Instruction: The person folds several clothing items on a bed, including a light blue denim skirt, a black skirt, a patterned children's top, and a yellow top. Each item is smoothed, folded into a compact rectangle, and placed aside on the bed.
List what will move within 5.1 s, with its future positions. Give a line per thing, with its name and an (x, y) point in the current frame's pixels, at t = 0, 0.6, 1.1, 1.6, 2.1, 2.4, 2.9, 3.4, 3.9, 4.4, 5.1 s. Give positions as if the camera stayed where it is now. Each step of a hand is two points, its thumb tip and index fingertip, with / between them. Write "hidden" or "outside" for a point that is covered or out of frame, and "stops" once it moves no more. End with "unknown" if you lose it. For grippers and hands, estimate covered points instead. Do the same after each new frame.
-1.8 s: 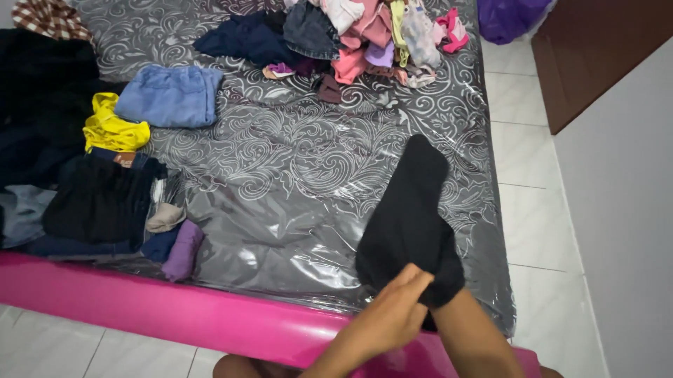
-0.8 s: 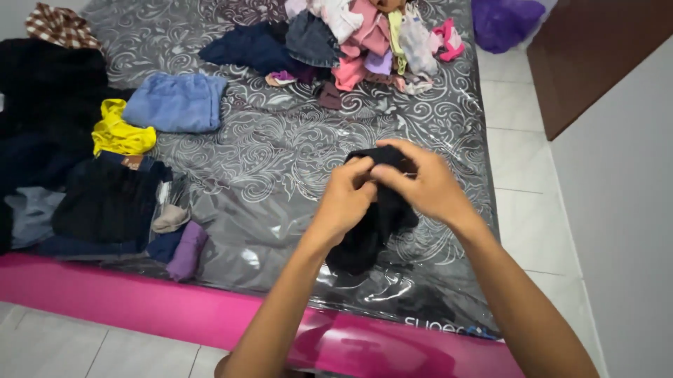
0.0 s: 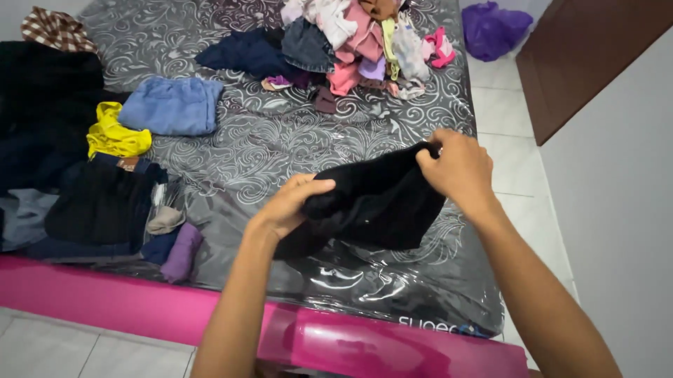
black shorts: (373, 205) (366, 188) (396, 199) (404, 167) (342, 213) (343, 216) (352, 216) (351, 212) (353, 212) (350, 211) (357, 220)
left hand: (330, 187)/(330, 193) (300, 151)/(315, 138) (376, 157)/(354, 173) (332, 139)/(341, 159) (275, 234)/(260, 235) (274, 247)/(265, 244) (301, 252)/(291, 237) (360, 258)/(349, 236) (360, 259)/(347, 236) (356, 262)/(345, 236) (322, 210)/(307, 188)
right hand: (425, 153)/(429, 152) (457, 136)/(442, 130) (520, 118)/(499, 109) (410, 44)/(397, 33) (402, 231)/(414, 227) (394, 266)/(410, 268) (438, 233)/(446, 234) (404, 225)/(411, 211) (421, 204)/(428, 194) (412, 207)/(411, 205) (415, 177)/(424, 177)

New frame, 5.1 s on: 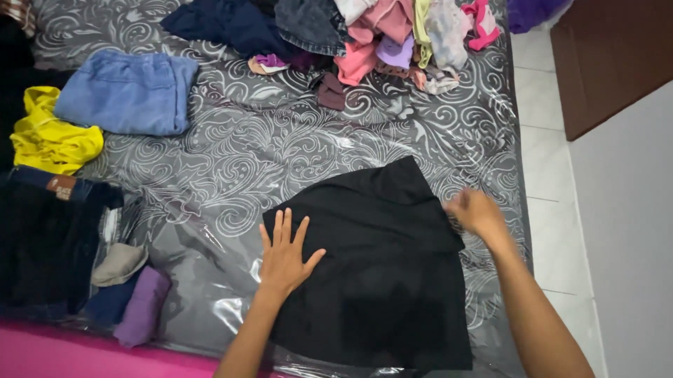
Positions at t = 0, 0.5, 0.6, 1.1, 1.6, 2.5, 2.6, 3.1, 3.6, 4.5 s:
black shorts: (370, 262) (371, 251) (372, 248) (363, 246) (362, 253) (373, 277) (369, 260) (347, 250) (355, 253) (354, 252)
left hand: (326, 250)/(306, 218) (326, 246)/(310, 212) (326, 246)/(310, 211) (322, 227)/(303, 200) (282, 342)/(295, 313) (257, 298)/(265, 288) (255, 271)/(261, 263) (278, 265)/(275, 251) (278, 289)/(281, 270) (278, 262)/(272, 262)
right hand: (446, 207)/(458, 206) (407, 150)/(408, 151) (409, 142)/(411, 136) (409, 205)/(406, 198) (430, 370)/(432, 339) (467, 223)/(465, 222) (438, 168)/(437, 172) (365, 173)/(354, 164) (430, 205)/(431, 203) (376, 177)/(375, 174)

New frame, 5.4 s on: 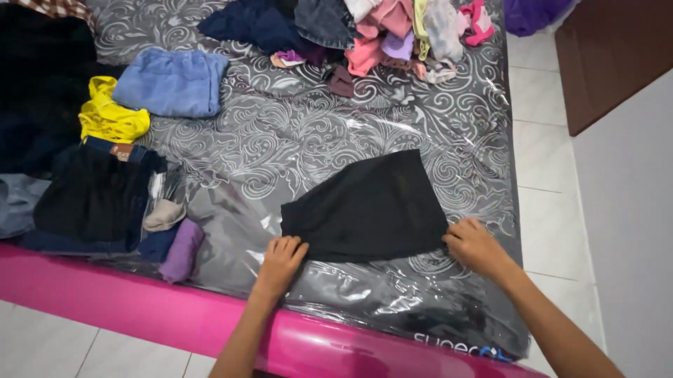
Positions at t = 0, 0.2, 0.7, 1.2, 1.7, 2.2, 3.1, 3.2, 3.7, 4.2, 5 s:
black shorts: (370, 212) (374, 224) (378, 220) (372, 227) (369, 228) (366, 221) (370, 222) (367, 224) (364, 226) (364, 215) (365, 220)
left hand: (301, 252)/(307, 245) (305, 272)/(311, 259) (302, 220)/(291, 217) (296, 214)/(289, 213) (329, 233)/(321, 211) (347, 238)/(318, 207) (365, 275)/(351, 234) (357, 282)/(359, 261) (349, 275)/(350, 273) (348, 240)/(347, 240) (304, 239)/(273, 226)
right hand: (448, 245)/(449, 241) (455, 265)/(452, 258) (345, 250)/(345, 244) (305, 269)/(307, 267) (363, 200)/(363, 186) (377, 184)/(386, 165) (407, 245)/(412, 219) (422, 259)/(424, 238) (442, 277)/(438, 269) (436, 219)/(439, 211) (431, 228)/(440, 227)

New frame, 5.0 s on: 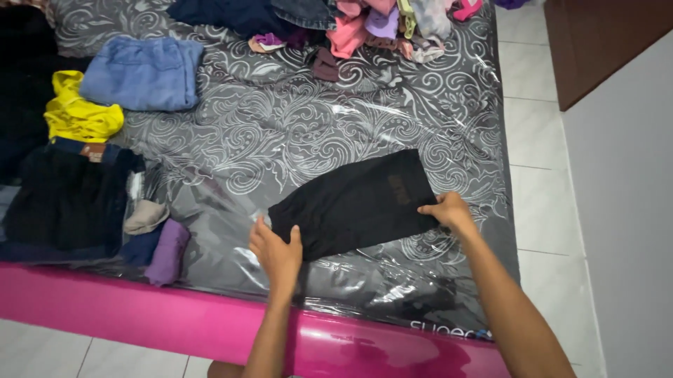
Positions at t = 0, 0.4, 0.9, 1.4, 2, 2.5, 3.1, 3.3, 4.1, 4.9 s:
black shorts: (355, 206) (355, 209) (330, 215) (299, 237) (346, 241) (336, 248) (275, 232) (255, 239) (182, 227) (174, 240)
bunch of purple, beige and navy rolled garments: (154, 242) (154, 242) (154, 242) (154, 242) (154, 242) (154, 242) (154, 242) (157, 237) (88, 263) (177, 172)
left hand: (293, 228)/(260, 216) (318, 230)/(299, 229) (291, 233)/(296, 242) (304, 231)/(286, 236) (324, 242)/(289, 240) (304, 245)/(294, 237) (197, 241)/(162, 220) (177, 257)/(136, 220) (102, 272)/(52, 268) (185, 166)/(158, 175)
right hand: (423, 210)/(432, 208) (406, 187)/(417, 168) (318, 255)/(319, 232) (333, 272)/(316, 239) (374, 216)/(391, 216) (339, 237)/(348, 230) (297, 226)/(311, 208) (267, 244)/(269, 208) (178, 263)/(173, 233) (236, 249)/(235, 225)

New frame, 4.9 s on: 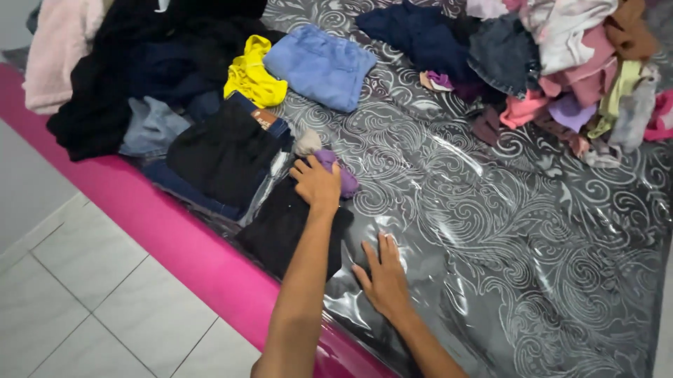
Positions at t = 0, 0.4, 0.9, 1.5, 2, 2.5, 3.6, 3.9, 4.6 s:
left hand: (337, 163)/(310, 160) (394, 229)/(379, 214) (432, 322)/(422, 291) (435, 327)/(416, 297) (437, 327)/(418, 296) (438, 327)/(419, 298) (476, 292)/(460, 264) (521, 230)/(504, 205) (504, 208)/(484, 187)
right hand: (356, 267)/(363, 243) (392, 273)/(395, 259) (513, 359)/(527, 343) (514, 368)/(523, 346) (516, 370)/(535, 347) (516, 370)/(535, 347) (526, 342)/(531, 331) (574, 268)/(573, 271) (606, 147)/(605, 148)

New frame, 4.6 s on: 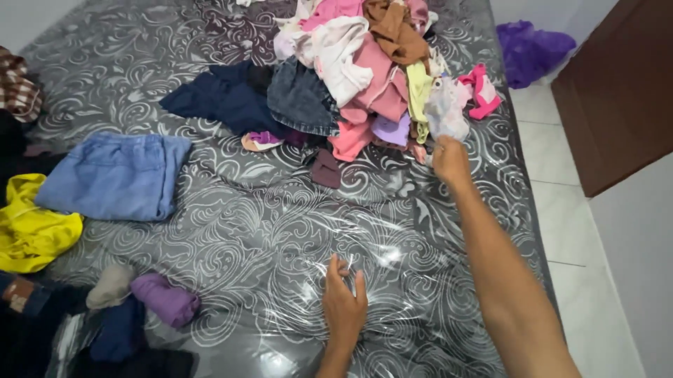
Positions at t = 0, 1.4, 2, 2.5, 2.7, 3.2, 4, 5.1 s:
pale pink patterned children's top: (447, 110) outside outside outside hidden outside outside outside
left hand: (359, 274)/(334, 255) (477, 377)/(443, 303) outside outside outside (410, 351)/(397, 308) outside/(324, 354) outside
right hand: (442, 150)/(441, 151) (520, 296)/(528, 271) outside outside outside outside (414, 342)/(414, 317) outside

